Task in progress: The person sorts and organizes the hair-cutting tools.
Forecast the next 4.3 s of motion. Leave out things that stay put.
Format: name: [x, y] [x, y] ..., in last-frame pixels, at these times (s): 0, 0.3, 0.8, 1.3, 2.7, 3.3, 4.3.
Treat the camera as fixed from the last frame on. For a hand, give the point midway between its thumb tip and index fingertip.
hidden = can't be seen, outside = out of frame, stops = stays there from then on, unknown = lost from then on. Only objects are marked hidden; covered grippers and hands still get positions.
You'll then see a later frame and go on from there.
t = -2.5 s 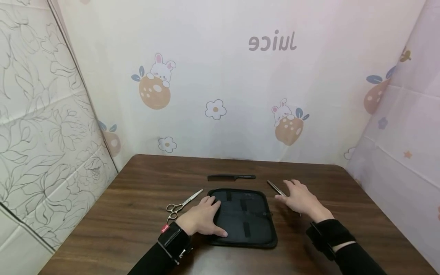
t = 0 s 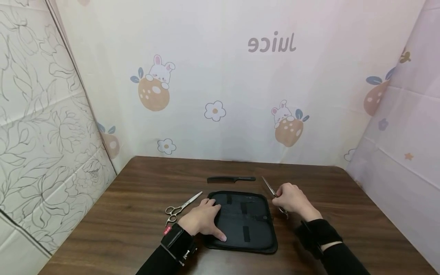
silver thinning scissors: [276, 196] [270, 196] [264, 196] [261, 197] [247, 197] [242, 198] [236, 201]
right hand: [286, 203] [279, 201] [273, 201] [269, 201] [255, 199] [250, 200] [244, 205]

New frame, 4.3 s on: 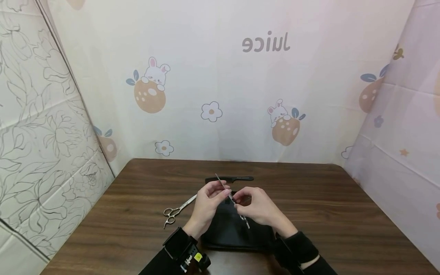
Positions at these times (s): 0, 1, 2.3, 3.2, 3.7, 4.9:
silver thinning scissors: [232, 201] [230, 200] [222, 197] [219, 196] [217, 197] [214, 195]
left hand: [234, 188] [232, 186] [226, 182] stops
right hand: [241, 205] [237, 204] [256, 218] [261, 227] stops

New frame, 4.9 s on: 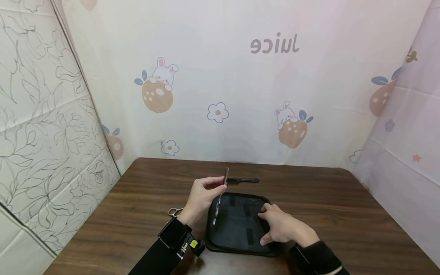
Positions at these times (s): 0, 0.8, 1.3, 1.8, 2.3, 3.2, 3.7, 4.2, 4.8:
silver thinning scissors: [220, 196] [218, 198] [216, 196] [213, 195] [213, 194] [209, 195] stops
left hand: [233, 185] [234, 192] [231, 190] [229, 190] [229, 192] [226, 194] [224, 197] stops

